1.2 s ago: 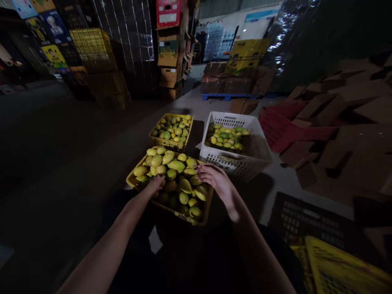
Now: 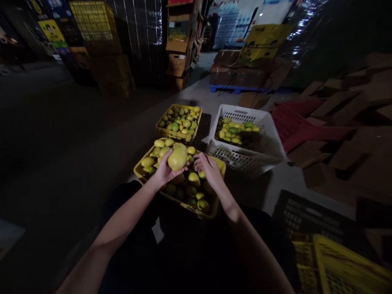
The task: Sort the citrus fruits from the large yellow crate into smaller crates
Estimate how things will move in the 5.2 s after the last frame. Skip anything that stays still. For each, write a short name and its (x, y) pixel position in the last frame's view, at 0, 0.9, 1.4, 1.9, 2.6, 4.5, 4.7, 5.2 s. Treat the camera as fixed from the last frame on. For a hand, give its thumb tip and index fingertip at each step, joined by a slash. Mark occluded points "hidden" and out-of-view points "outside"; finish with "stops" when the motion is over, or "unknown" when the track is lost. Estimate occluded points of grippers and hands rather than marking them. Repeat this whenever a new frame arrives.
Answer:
large pale yellow-green citrus: (178, 158) (149, 151) (151, 149) (170, 151) (170, 148) (177, 157) (177, 155) (177, 149)
smooth bright yellow citrus: hidden (194, 177) (196, 165) (199, 145) hidden (193, 157) (194, 157) (197, 153)
left hand: (173, 149)/(186, 156) (141, 143)/(151, 140) (144, 140)/(152, 139) (166, 144)/(172, 142) (166, 140)/(171, 135) (173, 150)/(176, 146) (169, 150)/(175, 148) (173, 146)/(182, 141)
right hand: (198, 152)/(194, 161) (191, 181)/(196, 178) unknown

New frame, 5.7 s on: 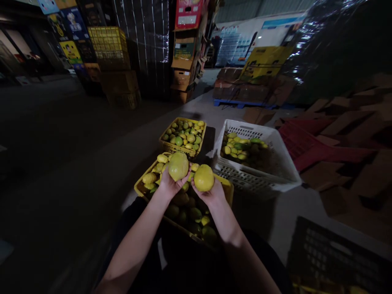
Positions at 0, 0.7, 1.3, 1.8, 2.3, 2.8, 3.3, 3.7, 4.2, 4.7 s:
large pale yellow-green citrus: (178, 167) (186, 165) (186, 170) (189, 166) (189, 165) (182, 171) (183, 177) (182, 179) (183, 179) (184, 175)
smooth bright yellow citrus: (204, 178) (207, 177) (209, 179) (208, 177) (206, 178) (206, 182) (204, 185) (203, 188) (203, 186) (205, 178)
left hand: (173, 161)/(183, 158) (181, 159)/(190, 157) (180, 160)/(190, 162) (183, 159)/(190, 155) (182, 159)/(192, 159) (177, 159)/(187, 156) (178, 161)/(184, 162) (178, 158)/(182, 164) (179, 164)/(187, 167) (177, 168)/(185, 166)
right hand: (207, 168)/(206, 169) (210, 166)/(207, 167) (212, 169)/(207, 171) (211, 167)/(208, 168) (207, 169)/(207, 169) (213, 165)/(205, 172) (211, 171)/(208, 174) (210, 175)/(204, 177) (209, 176)/(209, 176) (215, 168)/(209, 170)

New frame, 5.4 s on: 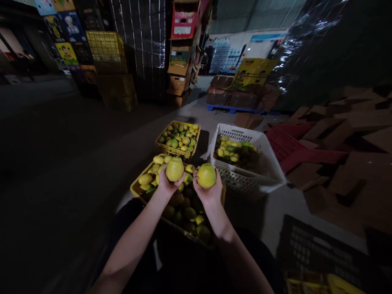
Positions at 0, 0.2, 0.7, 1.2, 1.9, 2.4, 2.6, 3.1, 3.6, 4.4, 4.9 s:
large pale yellow-green citrus: (175, 170) (174, 170) (177, 179) (176, 185) (168, 165) (170, 165) (171, 161) (174, 161) (176, 161) (178, 168) (179, 174)
smooth bright yellow citrus: (206, 176) (206, 177) (198, 183) (198, 188) (201, 178) (200, 178) (198, 175) stops
left hand: (168, 163)/(176, 160) (168, 165)/(176, 160) (172, 166)/(174, 167) (174, 168)/(173, 170) (161, 161)/(170, 158) (163, 156)/(170, 151) (162, 157)/(173, 154) (169, 155)/(167, 150) (187, 169)/(171, 149) unknown
right hand: (215, 166)/(206, 167) (213, 168)/(205, 168) (203, 169)/(198, 173) (202, 169)/(196, 178) (206, 168)/(202, 168) (204, 168)/(201, 168) (204, 167)/(198, 167) (202, 168)/(199, 165) (195, 172)/(198, 160) (191, 171)/(200, 159) (191, 170)/(197, 165)

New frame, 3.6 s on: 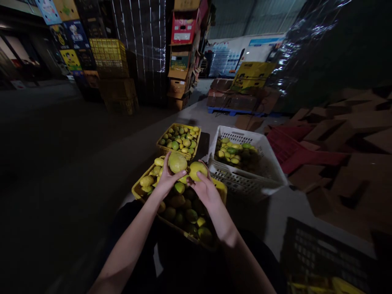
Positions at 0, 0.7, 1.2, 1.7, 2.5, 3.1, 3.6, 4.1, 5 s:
large pale yellow-green citrus: (177, 163) (179, 170) (180, 175) (178, 177) (174, 175) (171, 173) (170, 175) (169, 178) (159, 172)
smooth bright yellow citrus: (198, 171) (199, 172) (197, 174) (196, 175) (192, 176) (190, 176) (189, 182) (189, 190) (183, 181)
right hand: (195, 173)/(198, 161) (191, 172)/(201, 161) (191, 171)/(197, 166) (185, 180)/(193, 166) unknown

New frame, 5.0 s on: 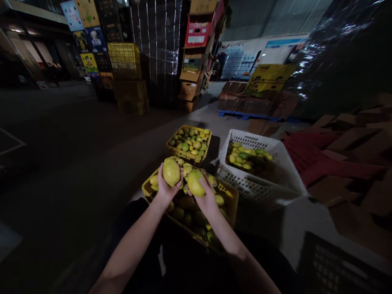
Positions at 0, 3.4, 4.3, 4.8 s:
large pale yellow-green citrus: (171, 171) (186, 219) hidden hidden
left hand: (164, 161)/(175, 161) (188, 208)/(187, 208) (170, 200)/(166, 196) (166, 185)/(170, 168)
right hand: (198, 177)/(196, 173) (211, 224)/(209, 223) (218, 213)/(215, 206) unknown

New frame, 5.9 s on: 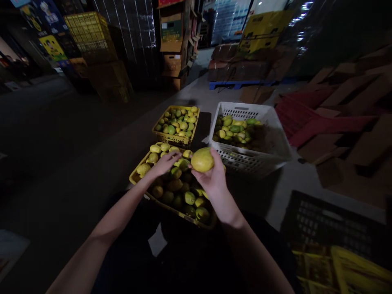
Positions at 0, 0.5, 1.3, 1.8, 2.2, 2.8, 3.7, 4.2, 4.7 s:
large bumpy yellow citrus: (203, 160) (216, 159) (215, 158) (198, 156) (193, 156) (194, 156) (200, 158) (203, 159) (205, 160)
oval greenish citrus: (190, 198) (191, 200) (180, 146) (172, 151) (168, 148) (170, 154) (172, 150) (181, 149) (167, 151)
left hand: (182, 157)/(185, 157) (184, 203)/(193, 200) (184, 151)/(177, 140) (178, 150)/(177, 150) (174, 154)/(170, 144) (176, 160)/(173, 143) (166, 142)/(170, 144) (178, 142)/(184, 145) (162, 145)/(171, 142)
right hand: (208, 144)/(201, 151) (219, 144)/(218, 150) (206, 153)/(218, 150) (179, 156)/(195, 147) (176, 159)/(188, 147) (180, 158)/(186, 143) unknown

